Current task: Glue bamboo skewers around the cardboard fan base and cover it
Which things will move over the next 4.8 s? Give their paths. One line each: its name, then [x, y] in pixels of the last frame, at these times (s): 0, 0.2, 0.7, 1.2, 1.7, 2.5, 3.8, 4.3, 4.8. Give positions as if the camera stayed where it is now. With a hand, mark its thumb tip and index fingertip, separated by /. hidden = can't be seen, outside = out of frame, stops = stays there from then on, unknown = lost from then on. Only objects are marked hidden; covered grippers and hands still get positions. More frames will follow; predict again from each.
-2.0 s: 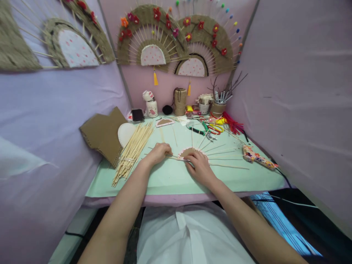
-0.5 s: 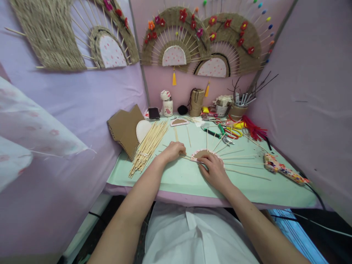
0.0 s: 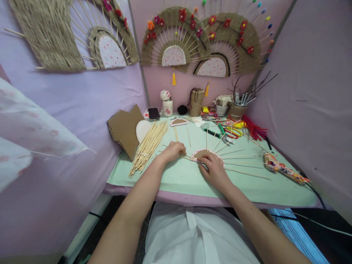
right hand: [200, 164]/[197, 161] [200, 164]/[197, 161] [200, 163]/[197, 161] [200, 163]/[197, 161] [201, 164]/[197, 161] [201, 164]/[197, 161] [194, 172]/[190, 171] stops

